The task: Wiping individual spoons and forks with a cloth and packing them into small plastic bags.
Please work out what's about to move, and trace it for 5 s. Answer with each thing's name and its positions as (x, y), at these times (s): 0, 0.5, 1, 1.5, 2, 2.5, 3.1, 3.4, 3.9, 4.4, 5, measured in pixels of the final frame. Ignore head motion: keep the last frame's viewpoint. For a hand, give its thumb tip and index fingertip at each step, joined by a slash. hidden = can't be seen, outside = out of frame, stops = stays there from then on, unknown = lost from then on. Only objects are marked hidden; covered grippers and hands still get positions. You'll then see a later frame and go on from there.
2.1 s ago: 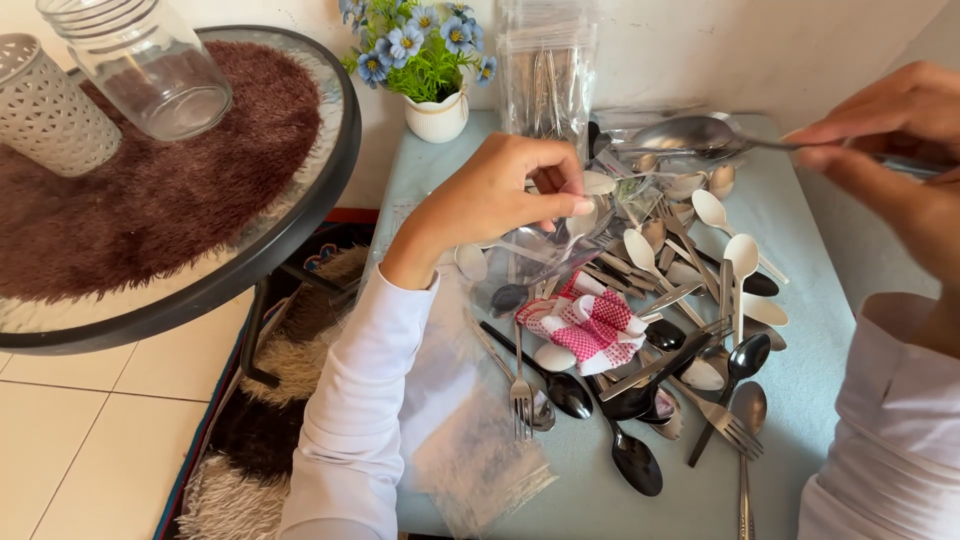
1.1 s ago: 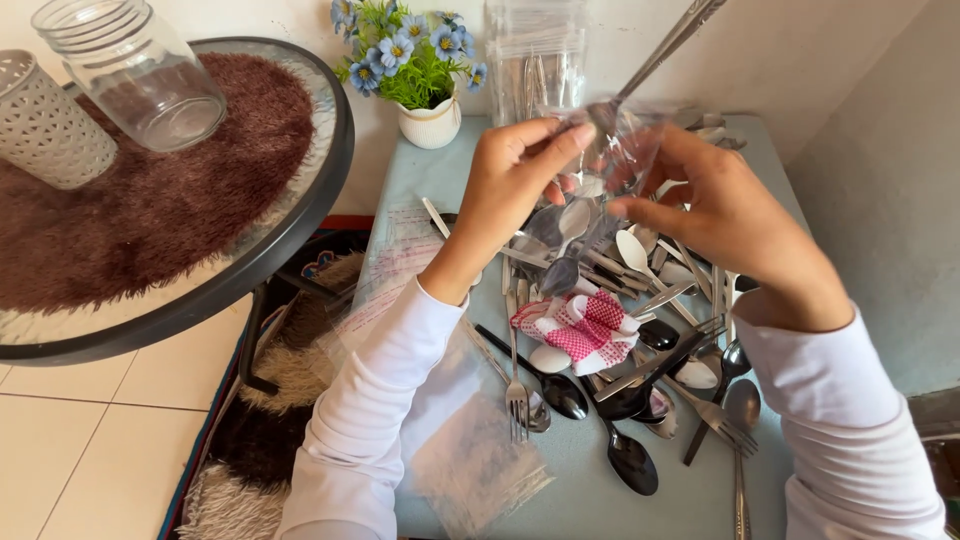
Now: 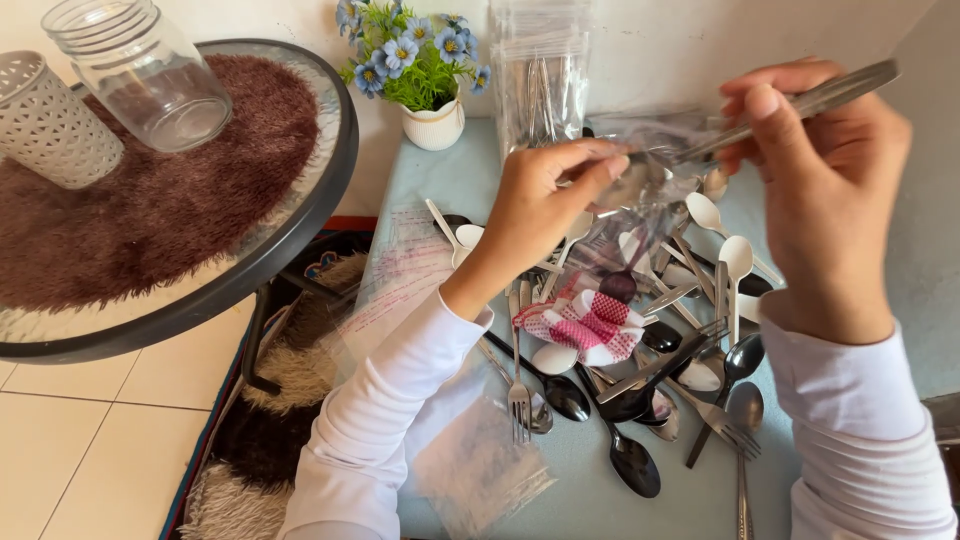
clear plastic bag: (630, 225) (649, 243) (654, 259) (634, 223) (603, 205) (604, 214) (654, 161) (657, 168) (647, 176) (620, 188) (679, 203)
metal spoon: (742, 132) (730, 173) (700, 204) (619, 171) (579, 198) (583, 229) (614, 235) (601, 228) (605, 236) (585, 215) (646, 242)
metal spoon: (633, 252) (645, 273) (639, 268) (633, 263) (624, 246) (621, 255) (668, 241) (654, 222) (660, 228) (635, 215) (701, 219)
left hand: (624, 169)/(631, 160) (658, 210)/(674, 191) (675, 223)/(687, 204) (629, 172)/(632, 162) (574, 120)/(592, 113) (585, 137)/(598, 118) (632, 210)/(644, 192) (618, 171)/(605, 88) (614, 160)/(633, 114) (601, 165)/(602, 132) (651, 222)/(687, 193)
right hand: (756, 89)/(735, 95) (767, 130)/(752, 129) (730, 178)/(755, 152) (649, 275)/(630, 166) (632, 208)/(645, 213) (629, 217)/(620, 202) (685, 169)/(677, 167) (700, 144)/(756, 65) (687, 142)/(684, 93) (666, 170)/(664, 158) (717, 144)/(715, 125)

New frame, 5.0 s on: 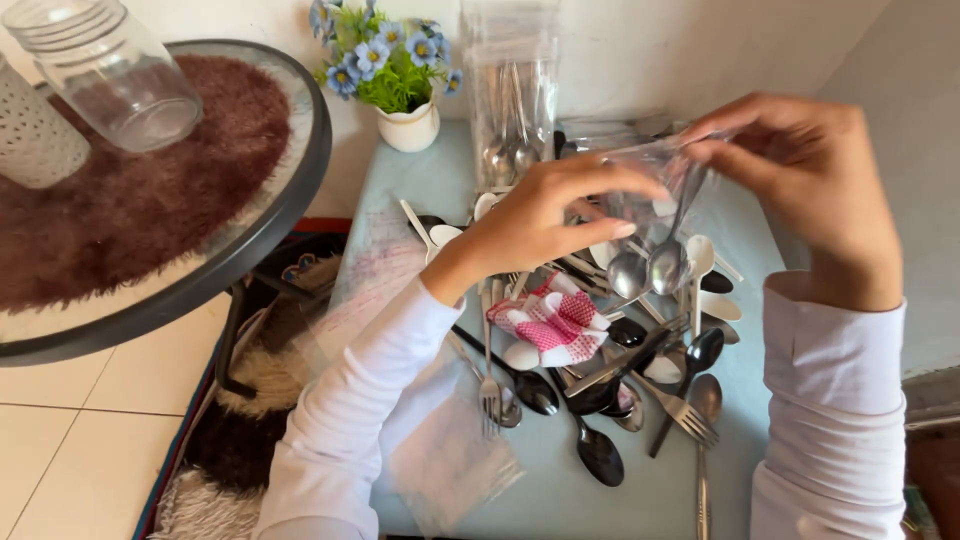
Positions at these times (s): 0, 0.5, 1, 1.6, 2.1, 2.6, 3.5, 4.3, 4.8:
clear plastic bag: (655, 210) (661, 88) (606, 132) (642, 143) stops
red and white checkered cloth: (555, 322) (555, 322) (555, 322) (555, 322) (580, 343) (561, 301) (487, 277) (481, 281) (489, 284)
left hand: (630, 228)/(662, 200) (643, 95)/(639, 60) (603, 125)/(570, 120) (555, 389)/(575, 336) (540, 362)/(561, 352) (512, 342)/(541, 292) (485, 299)/(473, 266) (474, 289)/(476, 266) (507, 303)/(485, 265)
right hand: (690, 154)/(688, 136) (797, 55)/(805, 35) (766, 55)/(760, 47) (653, 239)/(643, 229) (663, 329)/(637, 346) (665, 321)/(647, 311) (642, 343)/(634, 348) (581, 271)/(595, 265) (664, 245)/(672, 239)

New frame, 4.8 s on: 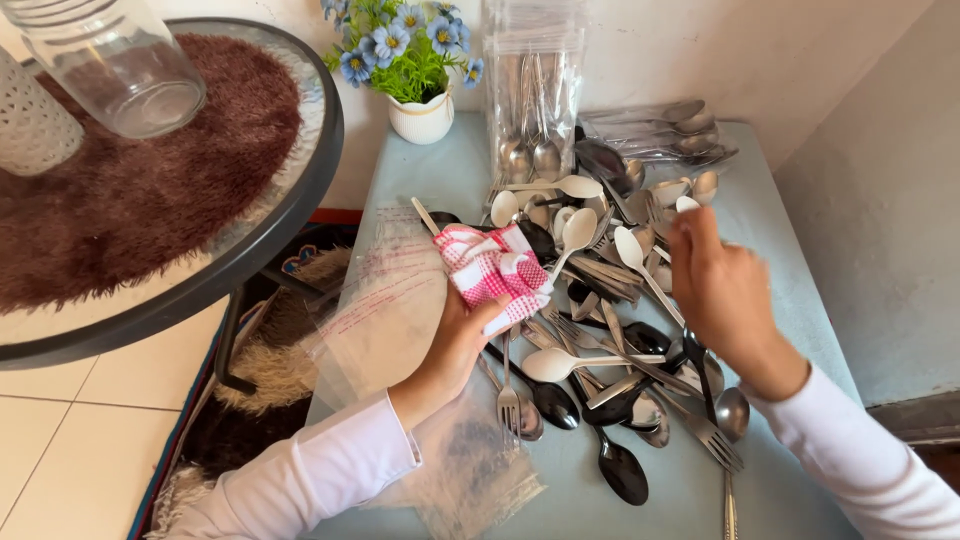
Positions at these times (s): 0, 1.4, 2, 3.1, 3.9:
red and white checkered cloth: (495, 276) (503, 311) (512, 312) (497, 295) (503, 307)
large metal spoon: hidden (579, 351) (569, 370) (561, 358) (565, 375)
left hand: (508, 294)/(484, 253) (531, 335)/(512, 295) (542, 334)/(535, 309) (517, 306)/(516, 300) (526, 319)/(527, 309)
right hand: (674, 237)/(682, 231) (597, 362)/(592, 395) (581, 391)/(569, 399) (590, 394)/(574, 397) (583, 405)/(595, 432)

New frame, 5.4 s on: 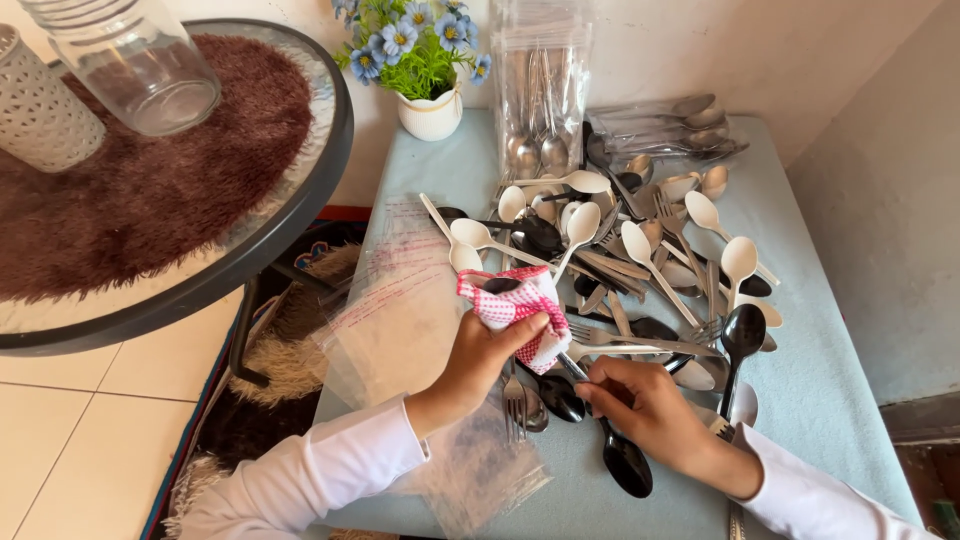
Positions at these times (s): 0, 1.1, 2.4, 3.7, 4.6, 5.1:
red and white checkered cloth: (519, 312) (549, 346) (578, 400) (545, 313) (544, 358) (555, 372)
large metal spoon: (570, 364) (556, 338) (574, 337) (597, 343) (592, 366) (595, 366)
left hand: (540, 317)/(540, 308) (571, 367)/(573, 363) (595, 421)/(583, 417) (553, 345)/(557, 307) (555, 354)/(553, 323) (553, 363)/(552, 329)
right hand: (577, 388)/(597, 410) (585, 394)/(591, 410) (612, 422)/(585, 377) (606, 362)/(596, 370) (658, 388)/(630, 387) (654, 391)/(630, 390)

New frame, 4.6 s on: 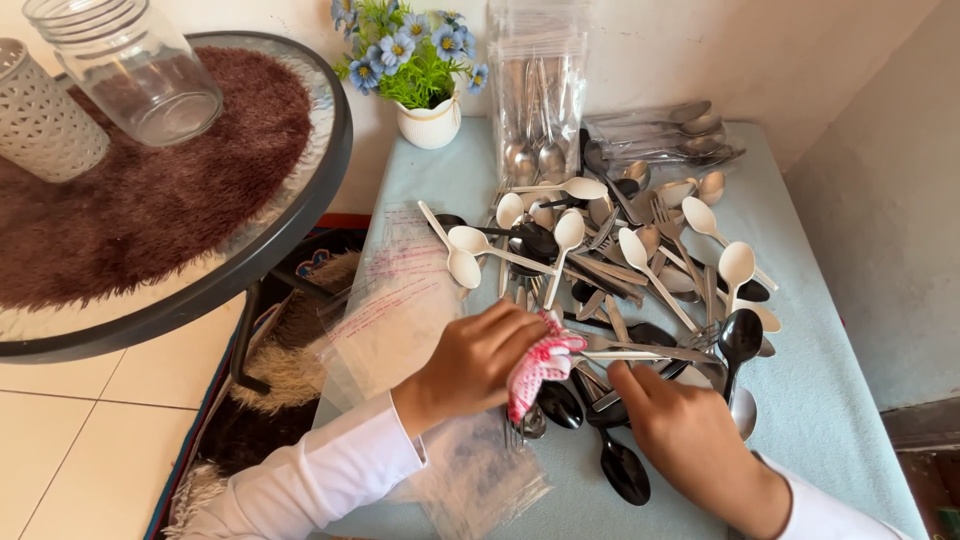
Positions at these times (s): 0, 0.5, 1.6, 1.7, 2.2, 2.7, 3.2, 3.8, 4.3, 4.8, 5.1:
red and white checkered cloth: (543, 364) (552, 379) (552, 377) (555, 382) (526, 380) (542, 381) (526, 379) (493, 307) (533, 347) (541, 360) (573, 409)
large metal spoon: (591, 372) (594, 372) (589, 374) (591, 375) (591, 407) (598, 383) (593, 388) (568, 374) (573, 420) (566, 382) (592, 346)
left hand: (553, 360)/(551, 329) (552, 369)/(551, 335) (541, 341)/(549, 340) (543, 345)/(542, 348) (563, 398)/(562, 358) (562, 367)/(554, 341) (558, 391)/(562, 346) (512, 316)/(519, 294) (552, 352)/(569, 331) (567, 375)/(587, 349) (596, 430)/(602, 422)
right hand: (658, 394)/(629, 393) (654, 397)/(630, 396) (658, 417)/(617, 390) (656, 420)/(618, 399) (598, 421)/(595, 437) (646, 403)/(628, 402) (611, 415)/(601, 425) (595, 423)/(584, 352) (602, 537)/(570, 401) (576, 502)/(567, 418) (574, 474)/(587, 401)

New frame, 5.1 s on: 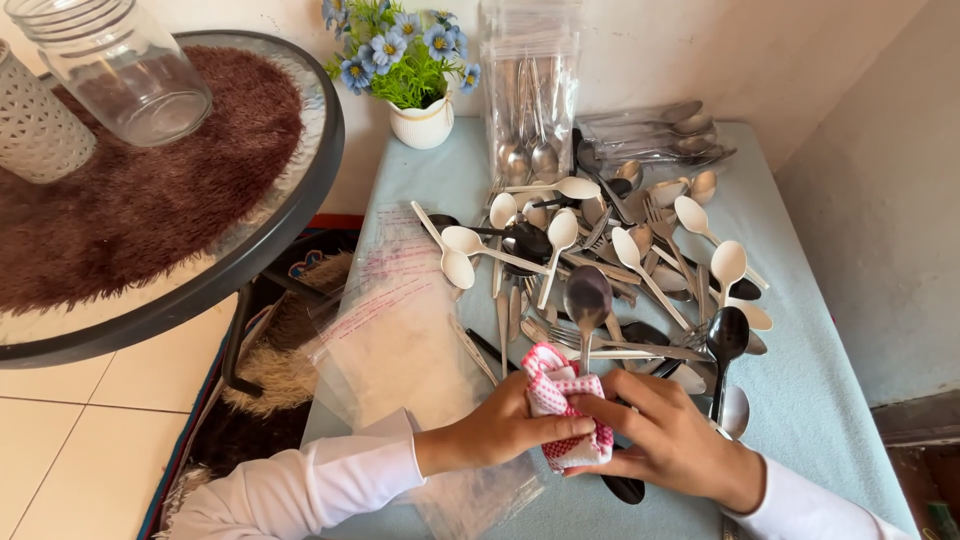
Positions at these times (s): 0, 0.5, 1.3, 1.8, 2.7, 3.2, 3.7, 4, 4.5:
red and white checkered cloth: (567, 408) (588, 432) (591, 428) (575, 404) (593, 379) stops
large metal spoon: (585, 345) (618, 370) (652, 356) (610, 361) (630, 331) stops
clear plastic bag: (390, 336) (390, 336) (390, 336) (390, 336) (410, 351) stops
left hand: (590, 429)/(595, 420) (595, 447)/(615, 398) (596, 447)/(576, 434) (585, 425)/(580, 412) (397, 307)/(393, 290) (399, 287)/(400, 292) (434, 302)/(423, 274) (434, 298)/(422, 286) (432, 286)/(428, 288)
right hand: (568, 473)/(580, 400) (606, 404)/(580, 386) (647, 367)/(618, 382) (585, 438)/(580, 371) (622, 353)/(615, 340) (620, 349)/(610, 341) stops

